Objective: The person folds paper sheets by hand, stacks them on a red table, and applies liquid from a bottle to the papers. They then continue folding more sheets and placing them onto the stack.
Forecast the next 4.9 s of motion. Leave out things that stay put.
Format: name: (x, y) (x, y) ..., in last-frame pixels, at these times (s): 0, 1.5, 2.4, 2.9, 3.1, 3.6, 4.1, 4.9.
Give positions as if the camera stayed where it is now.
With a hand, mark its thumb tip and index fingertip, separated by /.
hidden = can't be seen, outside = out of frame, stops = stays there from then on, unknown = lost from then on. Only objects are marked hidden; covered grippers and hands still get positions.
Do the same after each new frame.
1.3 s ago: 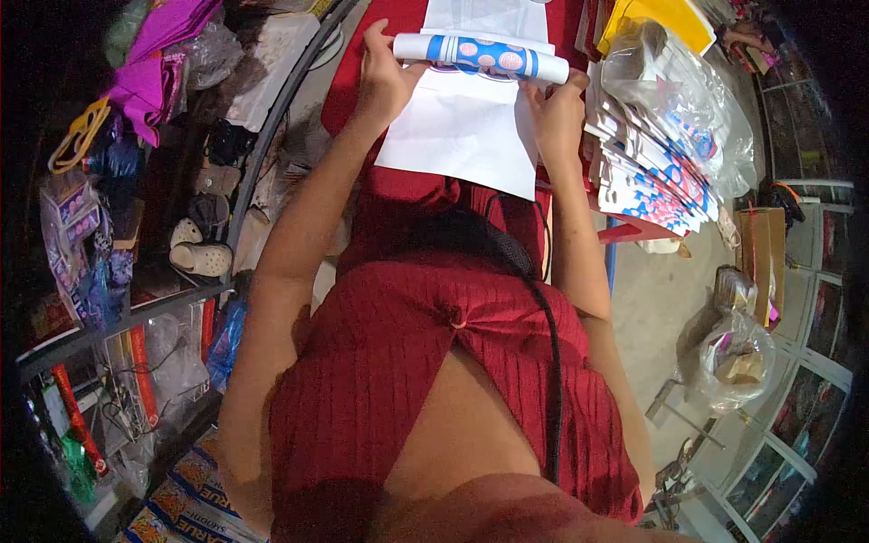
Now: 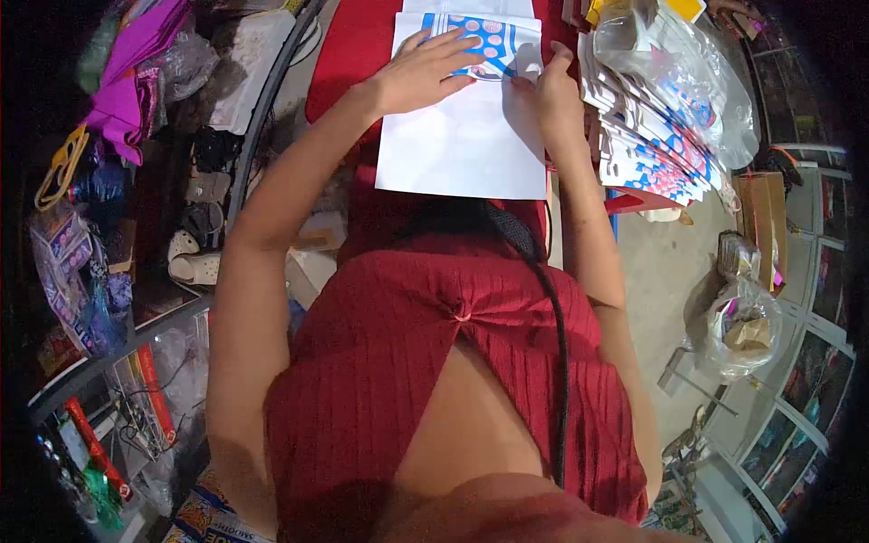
white paper sheet with blue and pink printed figure: (463, 98) (461, 101) (474, 78) stops
right hand: (515, 79)/(553, 53) (530, 163)/(516, 143) (510, 28)/(522, 25) (524, 29)/(544, 23) (523, 29)/(549, 24) (528, 29)/(547, 22) (531, 27)/(542, 22) (513, 99)/(528, 77)

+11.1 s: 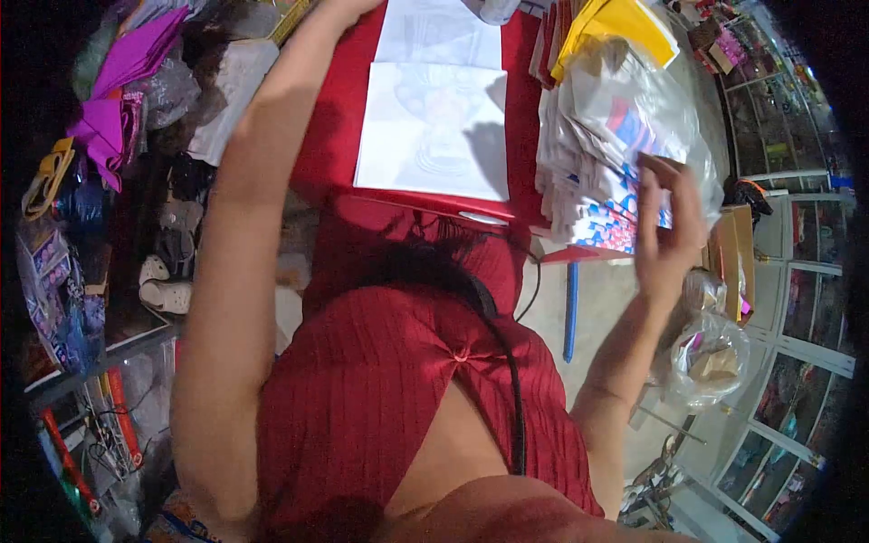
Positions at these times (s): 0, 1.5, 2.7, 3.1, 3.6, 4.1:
white paper sheet with blue and pink printed figure: (434, 98) (390, 67) (380, 56) (320, 95) (402, 143) (417, 185)
white bottle with green cap: (498, 10) outside outside outside hidden hidden
left hand: outside (397, 8)/(383, 2) outside outside (440, 97)/(444, 57) (453, 145)/(445, 112)
right hand: (620, 161)/(622, 150) outside (476, 12)/(537, 9) outside (476, 23)/(478, 13) (477, 118)/(477, 89)

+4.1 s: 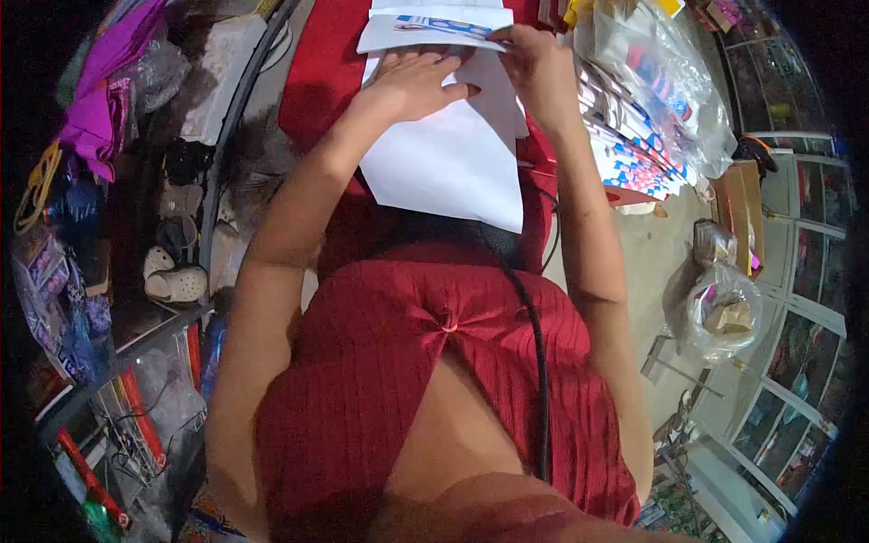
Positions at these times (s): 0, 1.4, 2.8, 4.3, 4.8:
white paper sheet with blue and pink printed figure: (443, 122) (442, 149) (443, 136) (436, 128) (437, 133)
left hand: (469, 88)/(457, 57) (448, 139)/(433, 115) (442, 125)/(436, 77) (443, 92)/(441, 45) (440, 93)/(435, 43)
right hand: (496, 58)/(494, 29) (477, 124)/(476, 92) (478, 146)/(521, 69) (465, 82)/(469, 49) (511, 196)/(512, 149)

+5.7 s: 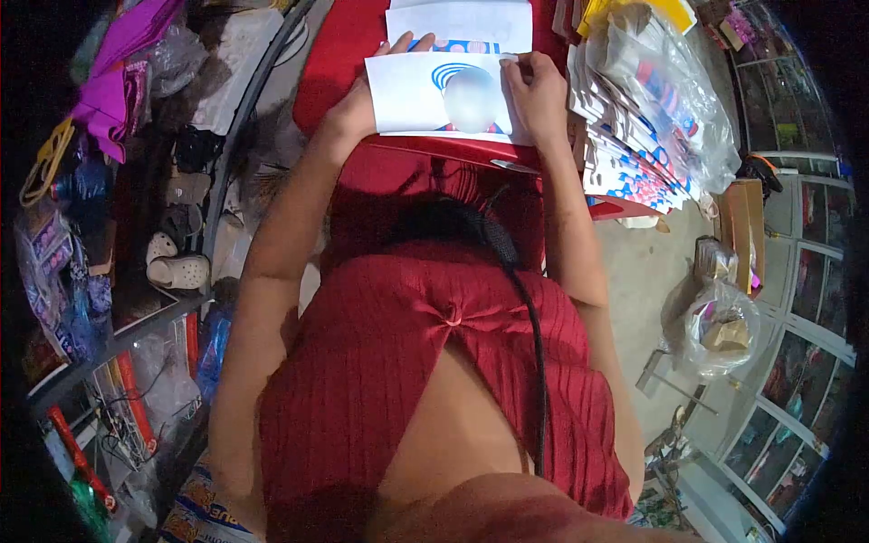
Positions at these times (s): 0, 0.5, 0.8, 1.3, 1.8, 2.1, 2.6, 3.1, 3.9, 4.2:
white paper sheet with blue and pink printed figure: (448, 95) (454, 90) (460, 91) (456, 91) (457, 92) (456, 92) (458, 89) (453, 92) (451, 90) (505, 98)
left hand: (426, 100)/(442, 52) (400, 65)/(400, 39) (459, 111)/(462, 80) (456, 108)/(460, 71) (455, 106)/(459, 69) (455, 107)/(459, 69) (454, 108)/(457, 69) (414, 117)/(425, 68) (394, 57)/(385, 48) (453, 42)/(451, 39)
right hand: (507, 62)/(516, 65) (505, 57)/(520, 58) (508, 56)/(523, 57) (514, 56)/(526, 56) (516, 56)/(526, 57) (513, 55)/(524, 55) (506, 63)/(519, 44) (518, 98)/(521, 73) (510, 101)/(507, 67) (467, 142)/(456, 104)

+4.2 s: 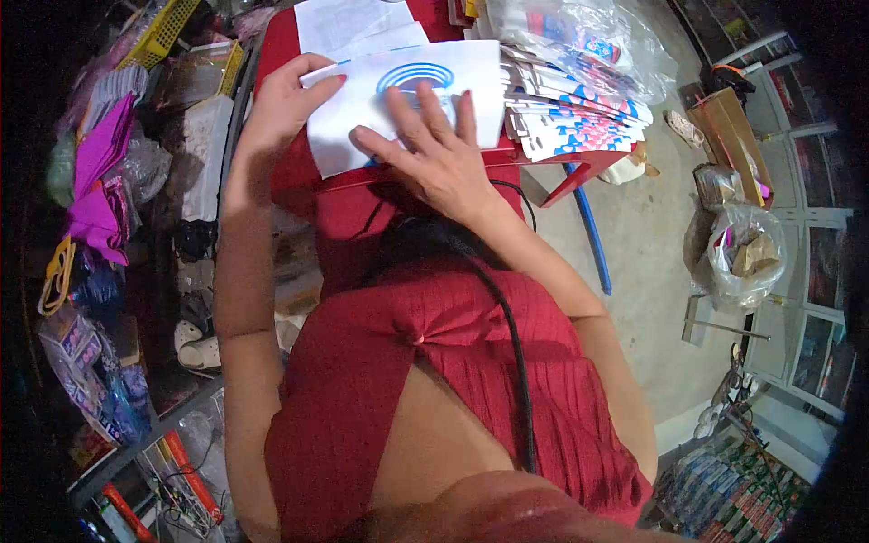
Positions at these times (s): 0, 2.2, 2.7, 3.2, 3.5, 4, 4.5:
white paper sheet with blue and pink printed figure: (405, 106) hidden (557, 60) hidden hidden hidden hidden
white paper sheet with blue and pink printed figure: (357, 27) (357, 27) (357, 27) (357, 27) (357, 27) (324, 61) (321, 60)

